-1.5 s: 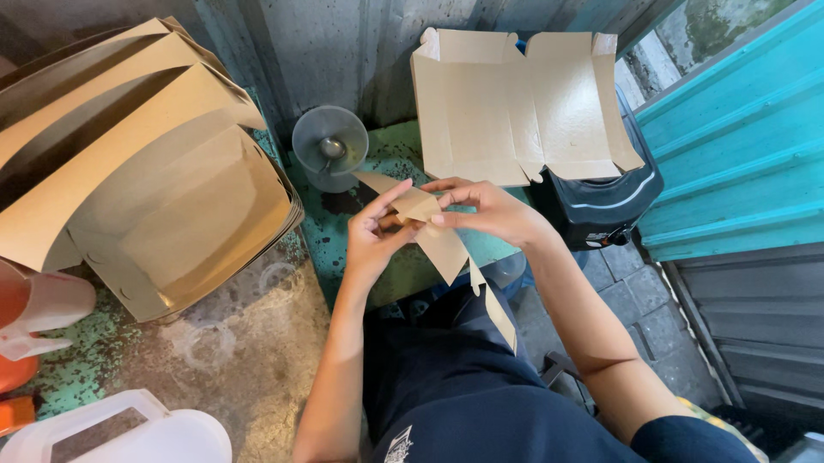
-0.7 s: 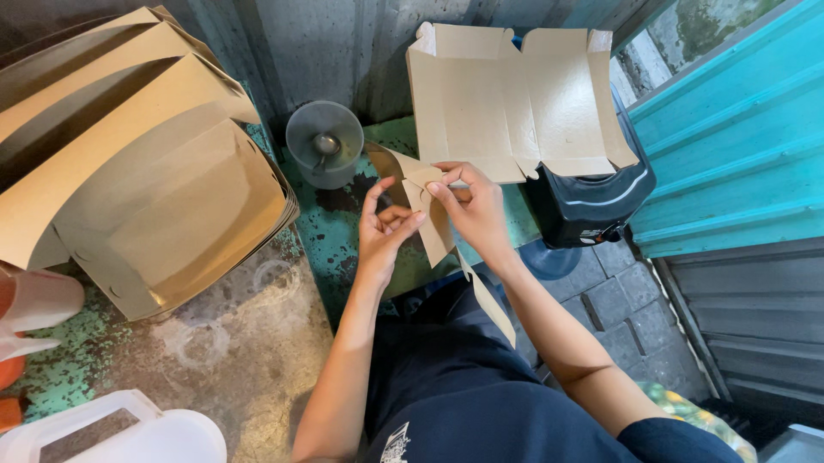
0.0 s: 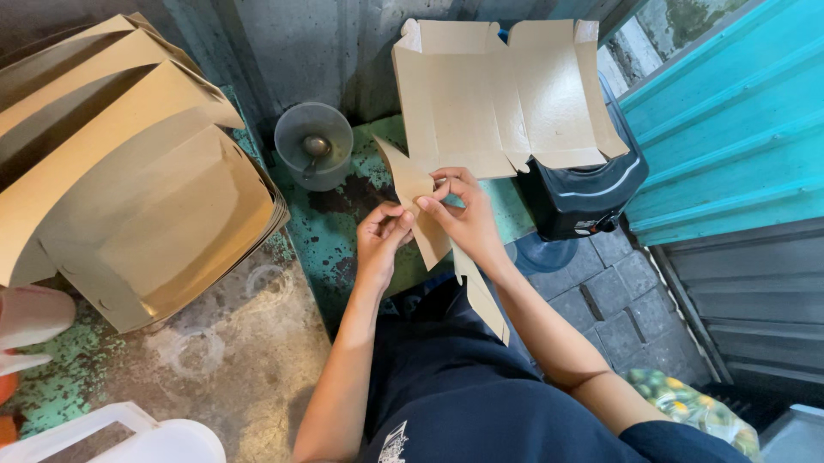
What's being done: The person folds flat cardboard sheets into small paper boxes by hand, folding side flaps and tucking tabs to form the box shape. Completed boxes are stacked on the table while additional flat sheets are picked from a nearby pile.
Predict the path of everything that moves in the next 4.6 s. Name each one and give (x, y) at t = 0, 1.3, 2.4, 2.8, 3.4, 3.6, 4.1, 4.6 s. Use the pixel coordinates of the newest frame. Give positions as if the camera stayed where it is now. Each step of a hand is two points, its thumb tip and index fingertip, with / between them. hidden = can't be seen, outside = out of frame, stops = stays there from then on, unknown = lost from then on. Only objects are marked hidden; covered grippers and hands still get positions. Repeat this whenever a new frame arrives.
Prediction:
brown cardboard box sheet: (429, 226) (410, 216) (401, 205) (396, 207) (422, 220) (403, 230) (400, 262) (376, 247)
left hand: (409, 216)/(404, 212) (422, 229)/(419, 214) (427, 232)/(424, 217) (434, 234)/(434, 218) (356, 207)/(387, 192) (346, 198)/(359, 190) (381, 225)/(395, 232) (382, 240)/(393, 239)
right hand: (422, 200)/(431, 203) (452, 223)/(455, 218) (452, 227)/(452, 220) (451, 225)/(454, 219) (491, 223)/(492, 202) (460, 272)/(462, 250) (437, 240)/(430, 227) (398, 290)/(390, 293)

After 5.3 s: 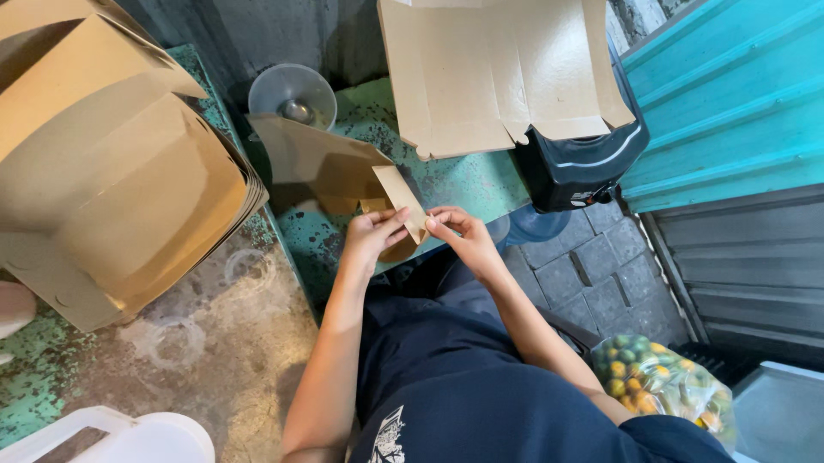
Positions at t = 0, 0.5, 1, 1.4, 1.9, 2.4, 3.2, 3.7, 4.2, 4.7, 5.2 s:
brown cardboard box sheet: (354, 186) (372, 187) (373, 186) (376, 181) (384, 184) (386, 192) (388, 189) (391, 186) stops
left hand: (404, 212)/(406, 212) (413, 222)/(409, 224) (417, 220)/(414, 224) (414, 213)/(411, 202) (418, 234)/(412, 219) (406, 215)/(399, 215) (407, 213)/(399, 213) (413, 213)/(406, 194) (413, 207)/(409, 191) stops
right hand: (432, 225)/(431, 230) (431, 224)/(435, 229) (435, 224)/(437, 223) (429, 223)/(433, 219) (429, 192)/(415, 204) (424, 201)/(430, 203) (425, 205)/(427, 210) (429, 203)/(430, 209) (431, 196)/(433, 199) (432, 196)/(436, 198) (428, 203)/(435, 207)

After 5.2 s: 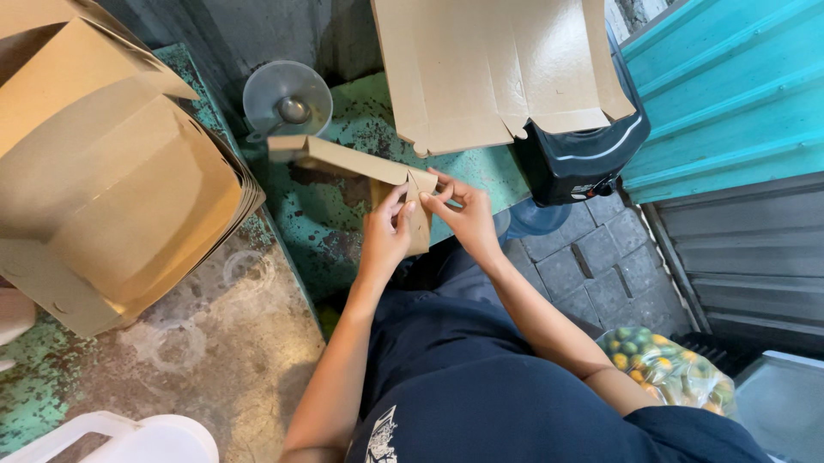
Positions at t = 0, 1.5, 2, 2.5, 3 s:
brown cardboard box sheet: (386, 177) (416, 255) (418, 242) (409, 233) (419, 260)
left hand: (414, 205)/(410, 186) (427, 233)/(428, 228) (412, 209)/(412, 208) (417, 214)/(412, 195) (427, 219)/(424, 204)
right hand: (427, 200)/(434, 204) (437, 187)/(439, 194) (454, 197)/(453, 199) (448, 184)/(436, 174) (421, 200)/(400, 186)

